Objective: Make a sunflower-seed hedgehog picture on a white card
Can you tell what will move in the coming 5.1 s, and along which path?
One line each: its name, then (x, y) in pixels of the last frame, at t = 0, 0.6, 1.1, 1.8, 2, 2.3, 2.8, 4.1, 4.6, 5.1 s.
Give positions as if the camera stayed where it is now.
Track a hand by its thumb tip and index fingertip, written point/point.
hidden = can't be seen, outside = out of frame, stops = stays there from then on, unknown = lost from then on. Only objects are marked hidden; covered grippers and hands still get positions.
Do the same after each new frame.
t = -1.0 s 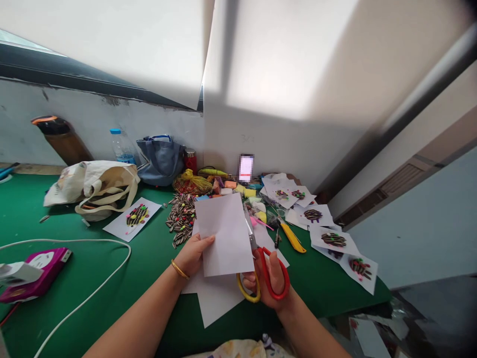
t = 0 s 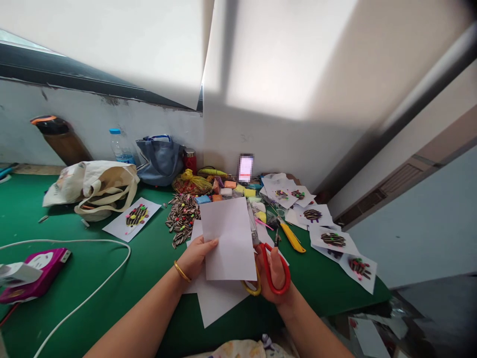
scissors with red and yellow handles: (260, 254) (261, 253) (263, 252) (283, 242) (286, 258) (292, 261) (295, 256) stops
small blank white card: (229, 240) (229, 240) (231, 245) (227, 238) (227, 238) (226, 239) (221, 233) (178, 208) (221, 233) (224, 234)
large white paper sheets: (222, 291) (222, 291) (222, 291) (222, 291) (222, 291) (222, 291) (229, 288) (231, 257) (229, 269) (229, 269)
left hand: (221, 242)/(222, 237) (222, 242)/(222, 237) (223, 244)/(224, 240) (221, 241)/(220, 237) (220, 240)/(219, 236) (220, 241)/(218, 235) (214, 236)/(213, 228) (177, 218)/(173, 213) (216, 238)/(216, 229) (210, 229)/(216, 227)
right hand: (272, 245)/(245, 246) (271, 243)/(249, 251) (273, 241)/(248, 243) (281, 238)/(276, 243) (281, 260)/(281, 252) (295, 268)/(287, 252) (244, 294)/(236, 262) (261, 236)/(257, 238) (245, 239)/(242, 219) (239, 238)/(237, 238)

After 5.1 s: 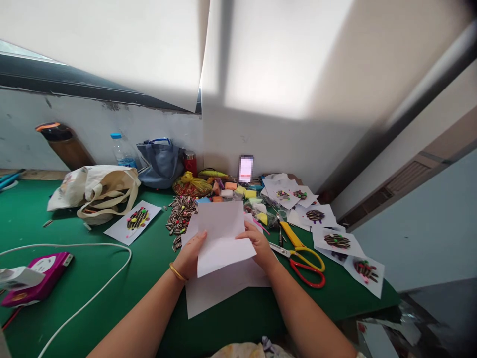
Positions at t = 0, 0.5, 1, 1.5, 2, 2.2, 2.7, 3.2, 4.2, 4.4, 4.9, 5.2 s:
small blank white card: (224, 237) (226, 229) (234, 251) (234, 252) (235, 252) (235, 252) (235, 254) (228, 244) (231, 243) (230, 243) (229, 244) (227, 248)
left hand: (209, 232)/(215, 229) (216, 236)/(215, 229) (223, 247)/(223, 247) (222, 245)/(222, 248) (222, 244)/(222, 248) (222, 244)/(222, 248) (222, 245)/(222, 248) (223, 246)/(224, 236) (222, 243)/(221, 240) (221, 242)/(220, 240) (217, 238)/(217, 237) (212, 235)/(210, 243)

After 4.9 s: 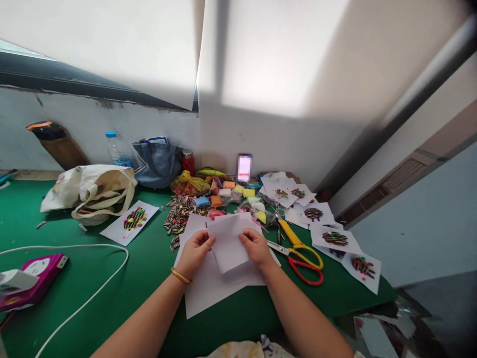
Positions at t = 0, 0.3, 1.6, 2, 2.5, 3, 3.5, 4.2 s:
small blank white card: (227, 244) (226, 247) (232, 233) (226, 233) (226, 249) (230, 251) (229, 247) (231, 259)
left hand: (215, 238)/(215, 236) (210, 234)/(208, 242) (225, 244)/(225, 247) (210, 233)/(212, 230) (219, 247)/(225, 243) (227, 250)/(232, 253) (218, 244)/(223, 235) (217, 240)/(220, 243)
right hand: (239, 236)/(239, 238) (237, 238)/(237, 240) (246, 231)/(244, 234) (236, 239)/(239, 244) (236, 241)/(229, 237) (236, 247)/(234, 251) (243, 244)/(240, 249) (246, 247)/(243, 256)

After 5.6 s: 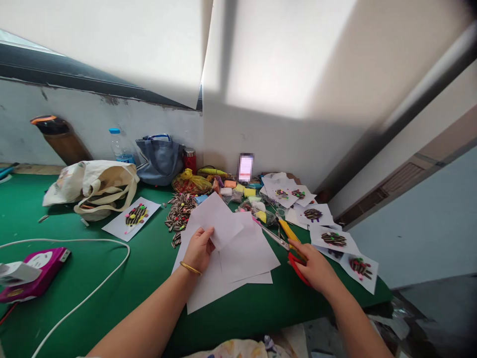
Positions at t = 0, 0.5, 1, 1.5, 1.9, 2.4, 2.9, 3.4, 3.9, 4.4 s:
scissors with red and yellow handles: (294, 254) (259, 270) (256, 271) (256, 266) (258, 265) (261, 266) (258, 262) stops
small blank white card: (217, 220) (207, 215) (207, 215) (213, 217) (212, 218) (213, 218) (219, 224) (221, 225) (224, 229) (224, 229)
left hand: (216, 227)/(213, 225) (207, 223)/(204, 220) (207, 222)/(205, 219) (213, 225)/(212, 224) (213, 225)/(211, 224) (212, 225)/(212, 224) (220, 232)/(219, 233) (219, 231)/(219, 230) (221, 234)/(222, 233) (222, 235)/(223, 234)
right hand: (293, 260)/(288, 240) (263, 269)/(247, 267) (263, 267)/(246, 271) (265, 260)/(243, 262) (265, 258)/(246, 263) (266, 259)/(247, 264) (268, 255)/(245, 260) (270, 256)/(248, 261) (272, 255)/(248, 259) (274, 256)/(249, 263)

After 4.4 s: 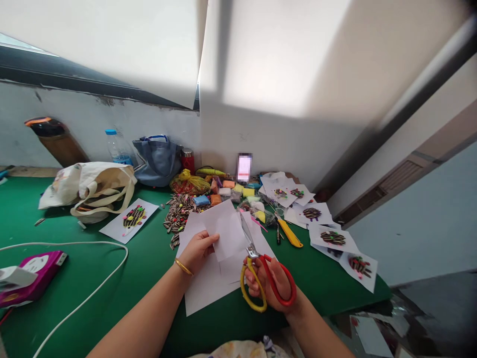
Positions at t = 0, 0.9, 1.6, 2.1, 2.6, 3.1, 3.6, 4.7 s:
scissors with red and yellow handles: (257, 263) (259, 262) (261, 262) (261, 260) (263, 260) (292, 254) (289, 247) (298, 254)
small blank white card: (223, 230) (229, 236) (228, 235) (232, 240) (233, 240) (226, 232) (229, 232) (230, 234)
left hand: (221, 236)/(222, 235) (225, 240)/(223, 242) (224, 240)/(223, 242) (226, 245)/(225, 249) (226, 244)/(225, 249) (223, 238)/(224, 239) (225, 238)/(226, 238) (215, 232)/(215, 233)
right hand: (272, 257)/(248, 264) (270, 253)/(254, 266) (275, 255)/(258, 276) (273, 254)/(255, 264) (274, 255)/(259, 272) (288, 261)/(286, 246) (285, 245)/(281, 235) (249, 235)/(247, 236)

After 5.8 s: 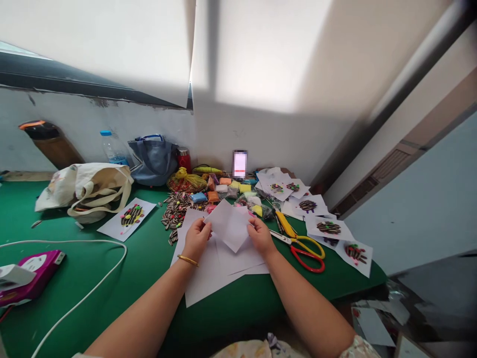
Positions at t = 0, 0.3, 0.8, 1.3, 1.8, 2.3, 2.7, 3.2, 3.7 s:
small blank white card: (230, 226) (229, 226) (230, 225) (229, 228) (229, 227) (230, 227) (229, 228) (230, 228) (242, 216)
large white paper sheets: (223, 259) (223, 259) (223, 259) (223, 259) (223, 259) (223, 259) (223, 259) (223, 259) (219, 245)
left hand: (213, 224)/(210, 226) (213, 222)/(211, 226) (212, 222)/(211, 225) (213, 231)/(213, 234) (212, 229)/(211, 232) (213, 229)/(212, 232) (212, 227)/(213, 230) (212, 228)/(209, 235) (229, 295)/(233, 258)
right hand: (247, 226)/(246, 227) (247, 226)/(246, 228) (246, 226)/(246, 228) (245, 228)/(243, 229) (246, 226)/(245, 228) (246, 225)/(245, 226) (247, 226)/(245, 227) (245, 224)/(245, 224) (256, 218)/(255, 218)

